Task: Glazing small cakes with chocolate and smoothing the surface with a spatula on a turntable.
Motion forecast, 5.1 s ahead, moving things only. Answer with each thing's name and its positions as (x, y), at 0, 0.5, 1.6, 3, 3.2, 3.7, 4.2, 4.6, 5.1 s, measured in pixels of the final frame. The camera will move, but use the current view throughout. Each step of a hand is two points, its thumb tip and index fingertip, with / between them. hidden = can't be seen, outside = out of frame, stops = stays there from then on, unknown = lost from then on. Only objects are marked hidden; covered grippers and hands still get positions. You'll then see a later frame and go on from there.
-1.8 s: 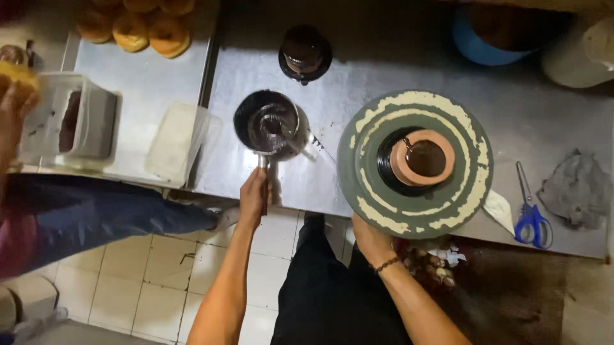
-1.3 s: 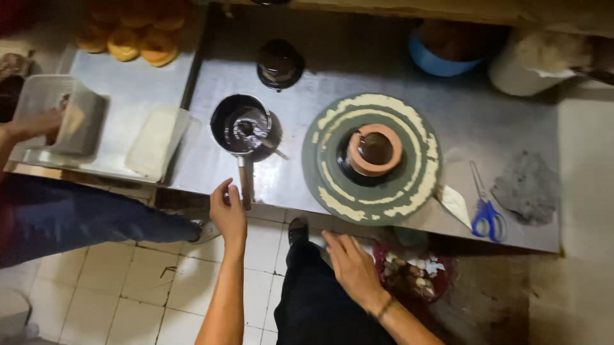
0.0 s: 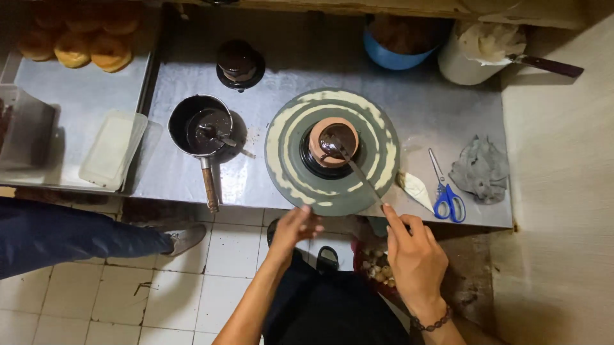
small saucepan with wooden handle: (201, 127) (201, 127) (201, 127) (201, 127) (201, 127) (207, 121) (192, 115) (205, 110) (205, 110)
worn green cake turntable: (332, 151) (334, 151) (332, 150) (314, 147) (302, 140) (302, 140) (302, 140) (315, 140) (341, 142)
long metal spatula with black handle: (366, 182) (370, 185) (367, 195) (326, 174) (289, 142) (152, 136) (225, 160) (265, 155) (265, 155)
left hand: (307, 208)/(317, 215) (299, 200)/(309, 210) (305, 200)/(313, 208) (276, 196)/(282, 185) (238, 198)/(239, 189) (210, 186)/(179, 169) (211, 181)/(184, 167) (322, 203)/(301, 170) (341, 208)/(340, 184)
right hand: (390, 229)/(387, 207) (390, 232)/(387, 209) (386, 237)/(384, 214) (374, 207)/(349, 198) (356, 186)/(326, 176) (228, 186)/(219, 161) (270, 215)/(263, 189) (304, 240)/(305, 225) (369, 244)/(376, 221)

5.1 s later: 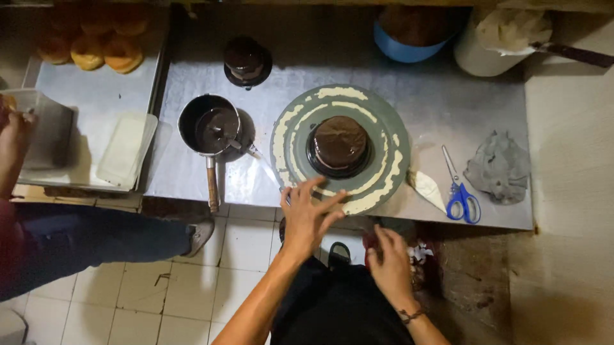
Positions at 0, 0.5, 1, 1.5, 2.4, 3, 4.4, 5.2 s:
worn green cake turntable: (341, 150) (324, 153) stops
small round cake on black base: (340, 145) (340, 145) (340, 145) (340, 145) (342, 159) (405, 209) (260, 62) (272, 66)
gray cloth: (499, 168) (461, 163) (496, 200) (483, 165) stops
left hand: (343, 217)/(341, 192) (396, 239)/(393, 198) (482, 263)/(486, 250) (293, 213)/(278, 203) (323, 190)/(300, 117) (369, 227)/(384, 154) (197, 202)/(196, 184) (211, 212)/(207, 197)
right hand: (375, 250)/(381, 226) (475, 160)/(488, 158) (547, 190)/(524, 182) (393, 188)/(384, 189) (413, 151)/(388, 152) (454, 200)/(415, 197) (281, 73)/(266, 50) (292, 86)/(286, 82)

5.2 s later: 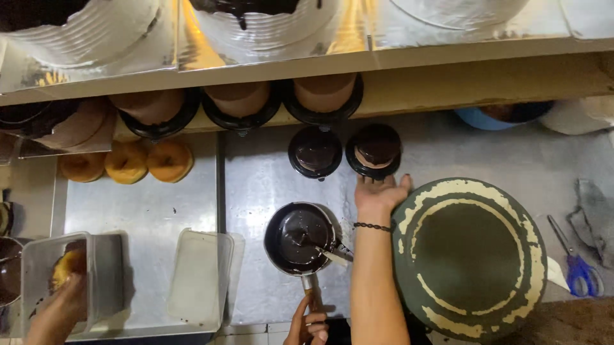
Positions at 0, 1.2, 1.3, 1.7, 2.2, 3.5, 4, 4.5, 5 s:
worn green cake turntable: (469, 259) (449, 247) (449, 248) (460, 262) (458, 242) (479, 263) stops
small round cake on black base: (374, 150) (397, 156) stops
small round cake on black base: (323, 96) (323, 96) (323, 96) (323, 96) (323, 96) (317, 85) (408, 199) (466, 266) (483, 256)
gray cloth: (595, 222) (571, 227) (486, 238) (434, 212) (511, 280) outside stops
left hand: (322, 323)/(303, 297) (378, 292)/(371, 273) (379, 289)/(375, 268) (393, 298)/(395, 278) (392, 287)/(382, 273) (296, 124)/(297, 114) (366, 224)/(376, 196) (424, 278)/(426, 274) (457, 290)/(438, 258)
right hand: (409, 176)/(387, 165) (602, 234)/(601, 237) (532, 263)/(537, 257) (441, 244)/(439, 223) (498, 328)/(506, 316) (528, 252)/(517, 240) (546, 260)/(527, 242) (513, 276)/(498, 253) (521, 279)/(524, 252)

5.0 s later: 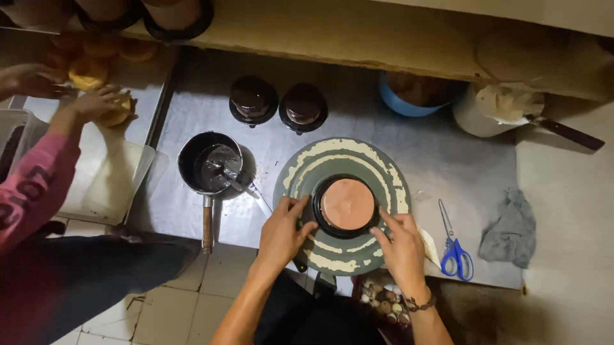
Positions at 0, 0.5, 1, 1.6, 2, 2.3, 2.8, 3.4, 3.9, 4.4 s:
small saucepan with wooden handle: (210, 164) (210, 164) (203, 164) (202, 165) (288, 158) (312, 159) (318, 136) (324, 151) (306, 136) (295, 144)
metal spoon: (235, 183) (235, 183) (209, 180) (239, 145) (344, 174) (363, 186) (373, 217) (368, 174) (377, 215) (385, 205)
left hand: (312, 223)/(305, 197) (294, 220)/(285, 197) (211, 212)/(197, 204) (204, 229)/(200, 208) (268, 227)/(263, 200) (286, 229)/(280, 201) (289, 204)/(287, 177) (291, 216)/(289, 188) (280, 203)/(275, 176) (272, 213)/(271, 188)
right hand: (374, 230)/(383, 209) (375, 230)/(382, 220) (210, 195)/(218, 175) (250, 142)/(250, 136) (367, 168)/(365, 168) (402, 185)/(393, 184) (396, 241)/(396, 233) (402, 181)/(399, 178) (398, 231)/(399, 224) (412, 226)/(413, 220)

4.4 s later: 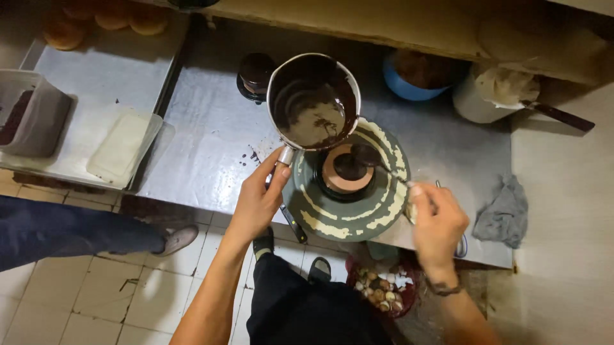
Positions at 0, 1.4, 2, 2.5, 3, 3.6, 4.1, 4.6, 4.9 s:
small saucepan with wooden handle: (314, 103) (209, 144) stops
long metal spatula with black handle: (286, 213) (274, 211) (403, 202) (402, 203) (398, 205) (396, 208) (396, 210) (393, 212) (392, 214)
metal spoon: (391, 172) (236, 172) stops
left hand: (288, 168)/(287, 147) (213, 186)/(213, 175) (284, 201)/(290, 201) (296, 214)/(302, 216) (327, 234)/(332, 242) (305, 214)/(312, 218) (314, 219)/(319, 232) (326, 229)/(329, 239) (305, 210)/(310, 209)
right hand: (418, 187)/(420, 182) (290, 247)/(294, 224) (427, 250)/(424, 226) (419, 248)/(416, 228) (416, 251)/(412, 231) (411, 255)/(409, 234) (409, 259)/(408, 238) (408, 261)/(406, 241) (407, 262)/(405, 244)

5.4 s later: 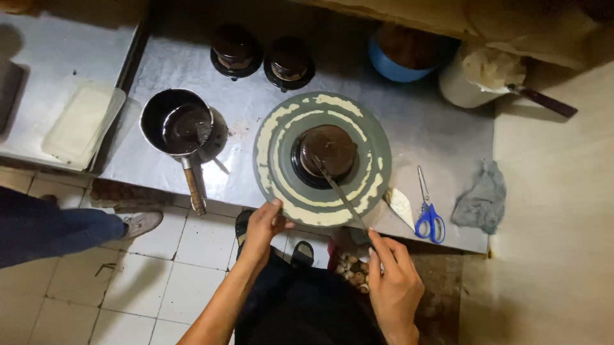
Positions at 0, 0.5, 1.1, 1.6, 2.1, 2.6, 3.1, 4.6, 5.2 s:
small saucepan with wooden handle: (177, 123) (177, 123) (174, 120) (158, 115) (202, 113) stops
worn green cake turntable: (322, 160) (297, 151) (297, 151) (297, 151) (331, 157) (332, 153) (343, 158) (428, 158) (428, 158)
small round cake on black base: (326, 153) (326, 153) (326, 153) (326, 153) (326, 153) (326, 153) (326, 153) (382, 199) (378, 220)
long metal spatula with black handle: (349, 206) (297, 178) (128, 150) (197, 179) (269, 145) (269, 145) hidden hidden hidden
left hand: (277, 200)/(281, 215) (243, 200)/(254, 198) (194, 195)/(162, 173) (193, 195)/(164, 179) (268, 196)/(248, 176) (260, 162)/(250, 136) (264, 162)/(252, 139) (358, 225)/(352, 152) (333, 239)/(320, 153)
right hand: (374, 252)/(373, 230) (343, 212)/(317, 202) (193, 191)/(187, 164) (255, 243)/(246, 210) (301, 260)/(301, 234) (364, 240)/(364, 233) (370, 224)/(370, 216) (421, 198)/(394, 182) (426, 222)/(393, 203)

